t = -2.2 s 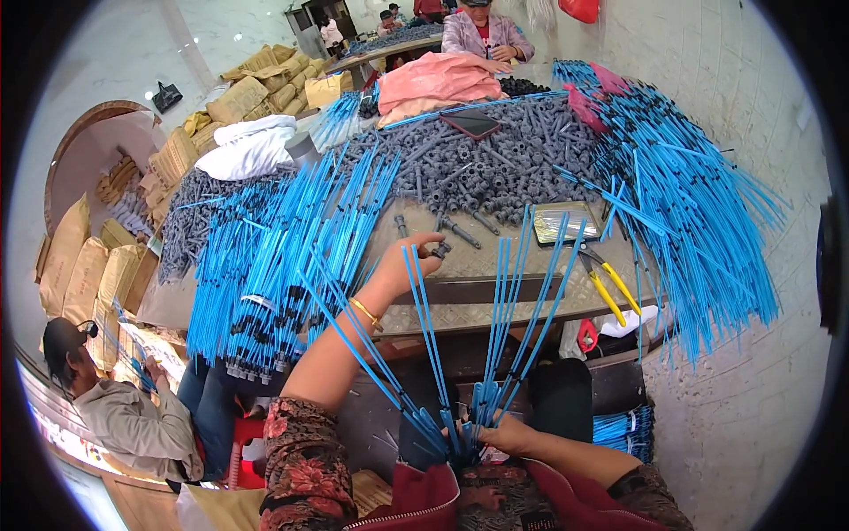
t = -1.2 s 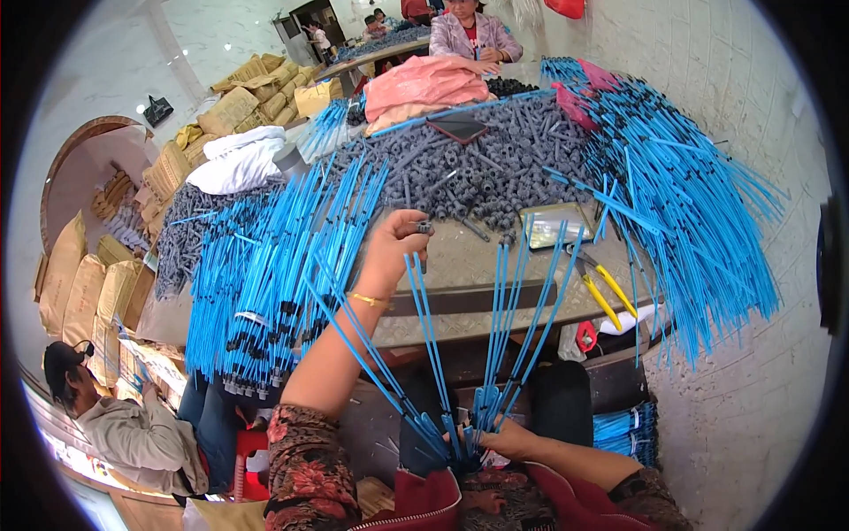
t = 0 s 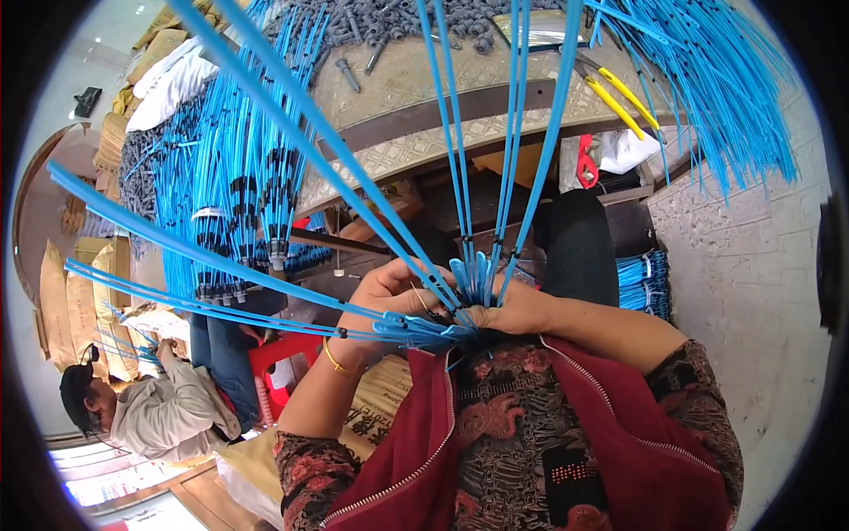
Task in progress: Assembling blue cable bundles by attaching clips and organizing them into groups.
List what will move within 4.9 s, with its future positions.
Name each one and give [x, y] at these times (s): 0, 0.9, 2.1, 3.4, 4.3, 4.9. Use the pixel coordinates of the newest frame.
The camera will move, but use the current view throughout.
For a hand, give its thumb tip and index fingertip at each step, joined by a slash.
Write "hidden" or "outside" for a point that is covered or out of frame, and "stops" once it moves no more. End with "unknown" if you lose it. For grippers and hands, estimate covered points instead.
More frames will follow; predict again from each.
fanned bundle of blue ribs: [424, 259] [430, 274] [432, 255] [429, 262] [449, 267] [476, 237]
left hand: [434, 298]/[442, 277] [431, 318]/[442, 303] [453, 318]/[454, 285] [450, 333]/[444, 299] [468, 338]/[464, 305] [472, 336]/[463, 284]
right hand: [460, 319]/[455, 320] [463, 325]/[452, 317] [475, 309]/[458, 304] [461, 319]/[460, 318] [479, 316]/[468, 310] [478, 328]/[469, 316]

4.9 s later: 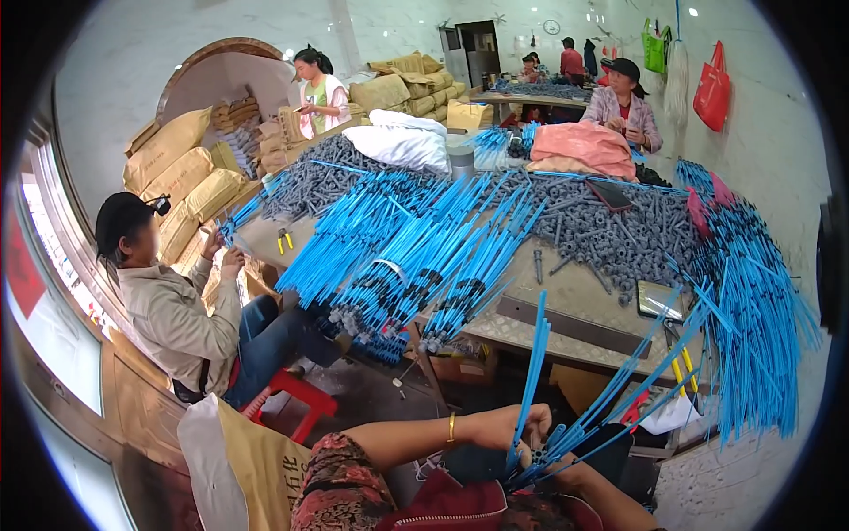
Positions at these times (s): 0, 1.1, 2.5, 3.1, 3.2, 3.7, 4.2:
fanned bundle of blue ribs: [564, 412] [585, 340] [501, 372] [494, 372] [493, 372] [498, 383] [508, 385]
left hand: [531, 464]/[542, 433] [558, 410]/[548, 381] [519, 429]/[527, 415] [518, 437]/[522, 424] [520, 438]/[523, 427] [528, 440]/[523, 433] [532, 448]/[524, 440]
right hand: [523, 469]/[519, 461] [563, 400]/[559, 393] [524, 447]/[518, 447] [527, 444]/[527, 446] [526, 445]/[526, 447] [542, 438]/[542, 432] [542, 441]/[542, 438]

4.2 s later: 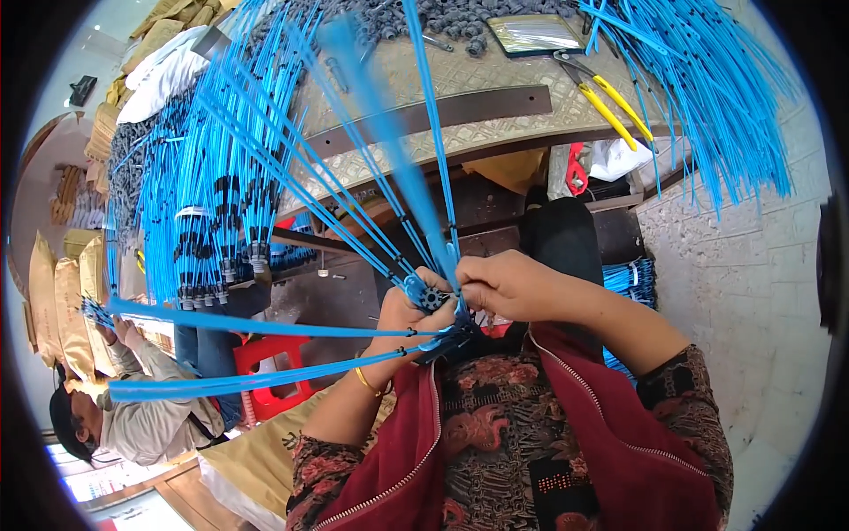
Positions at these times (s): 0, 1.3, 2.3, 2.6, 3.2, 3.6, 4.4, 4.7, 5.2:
fanned bundle of blue ribs: [371, 246] [394, 227] [434, 245] [432, 245] [435, 236] [433, 204] [482, 215] [527, 191] [519, 210]
grey plastic notched hub: [432, 300] [434, 281] [447, 288] [444, 286] [449, 289] hidden hidden hidden hidden
yellow-handled pliers: [605, 100] [601, 89] [521, 293] [512, 298] [536, 314] [528, 282] [552, 316] [561, 304] [565, 308]
left hand: [457, 304]/[443, 298] [462, 289]/[451, 282] [475, 314]/[475, 286] [471, 312]/[475, 284] [469, 318]/[476, 285] [471, 288]/[477, 267] [488, 313]/[497, 286] [503, 292]/[509, 260] [500, 308]/[504, 272]
right hand: [461, 297]/[461, 290] [610, 114]/[616, 109] [538, 325]/[526, 317] [533, 322]/[527, 325] [533, 311]/[530, 322] [544, 314]/[523, 315] [557, 331]/[534, 315] [564, 328]/[545, 311] [563, 350]/[550, 314]

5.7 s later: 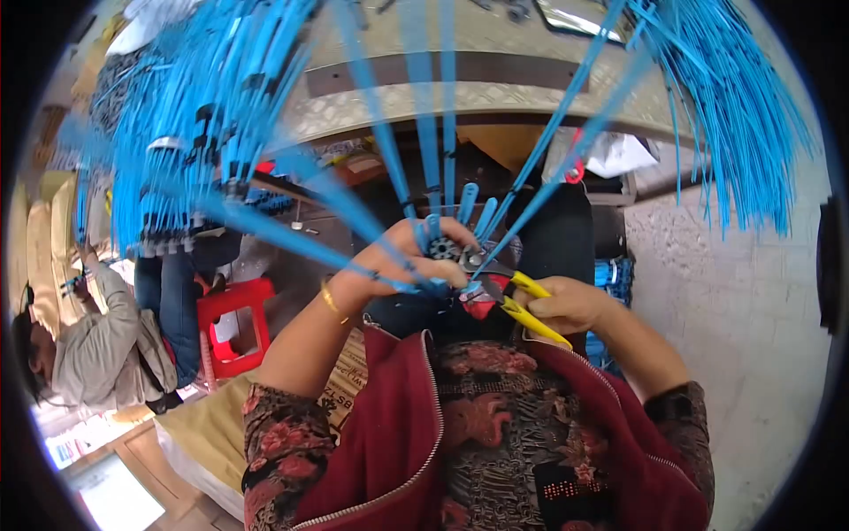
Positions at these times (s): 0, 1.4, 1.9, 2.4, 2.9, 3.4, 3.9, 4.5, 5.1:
fanned bundle of blue ribs: [424, 199] [435, 221] [440, 225] [434, 199] [182, 116] [248, 78] [244, 47] hidden hidden
grey plastic notched hub: [444, 250] [444, 264] [449, 270] [442, 265] [199, 346] [214, 240] hidden hidden hidden
yellow-handled pliers: [517, 296] [502, 313] [530, 294] [529, 288] [623, 105] [618, 101] [621, 113] stops
small bunch of blue ribs with black tips: hidden hidden hidden hidden hidden hidden hidden outside [454, 37]
left hand: [463, 284]/[472, 250] [463, 304]/[477, 274] [476, 309]/[472, 281] [472, 290]/[468, 266] [173, 29]/[195, 23] [235, 5]/[219, 14] [205, 70]/[186, 33] outside [255, 26]/outside
right hand: [526, 304]/[518, 318] [520, 314]/[505, 330] [536, 312]/[531, 310] [548, 317]/[555, 293] [637, 136]/[642, 117] [637, 143]/[640, 123] [675, 68]/[681, 55] [626, 76]/[630, 53] [610, 176]/[621, 145]

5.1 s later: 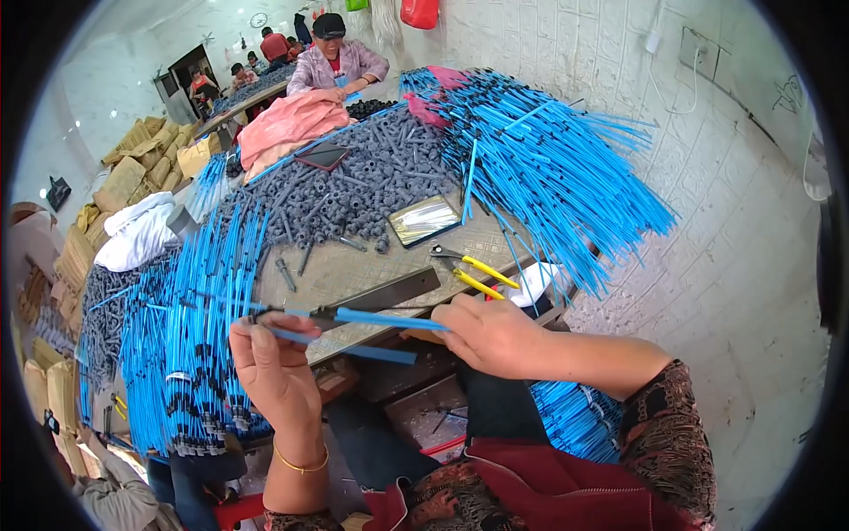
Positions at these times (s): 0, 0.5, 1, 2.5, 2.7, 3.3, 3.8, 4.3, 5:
small bunch of blue ribs with black tips: [332, 319] [337, 364] [305, 346] [336, 326] [344, 322] [310, 359] [364, 358] [354, 357] [333, 355]
left hand: [253, 334]/[253, 311] [291, 352]/[302, 348] [289, 351]/[281, 343] [277, 309]/[281, 315] [282, 316]/[288, 316] [290, 323]/[292, 308] [324, 327]/[315, 322] [320, 339]/[314, 330] [330, 346]/[318, 339]
right hand: [448, 337]/[442, 319] [473, 217]/[477, 200] [506, 153]/[510, 151] [442, 355]/[454, 352] [430, 330]/[439, 344] [420, 317]/[424, 332] [413, 335]/[414, 351] [411, 344]/[413, 362] [395, 367]/[397, 364]

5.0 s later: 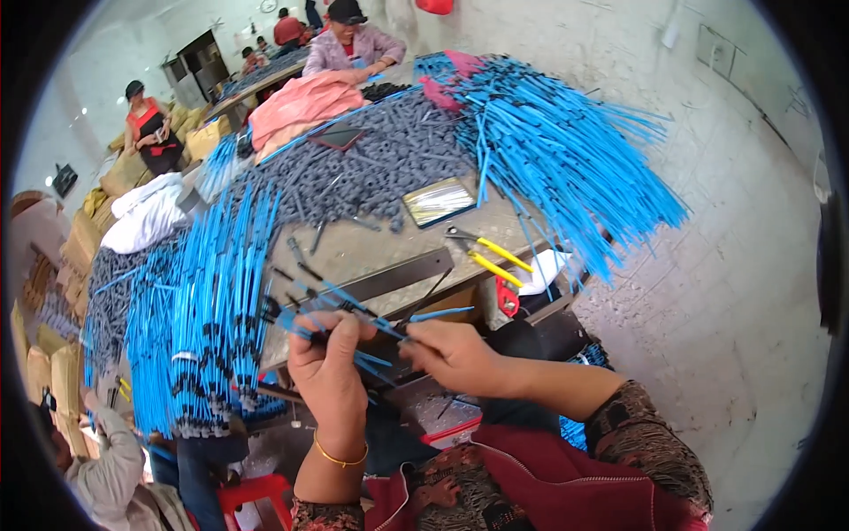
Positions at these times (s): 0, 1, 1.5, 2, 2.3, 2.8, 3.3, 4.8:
small bunch of blue ribs with black tips: [348, 332] [359, 362] [362, 335] [365, 359] [367, 357] [353, 361] [300, 340] [312, 361]
loose handful of blue ribs with black joints: hidden hidden hidden hidden [526, 98] [511, 64] [451, 110] [453, 234]
left hand: [346, 322]/[333, 314] [363, 388]/[363, 386] [361, 369]/[373, 360] [374, 372]/[389, 357] [372, 362]/[388, 344] [355, 359]/[363, 340] [253, 292]/[258, 274] [294, 320]/[291, 302]
right hand: [409, 345]/[412, 343] [543, 124]/[547, 109] [542, 104]/[548, 98] [535, 113]/[543, 108] [538, 99]/[546, 93] [536, 70]/[544, 70] [545, 133]/[553, 126] [499, 280]/[494, 280]

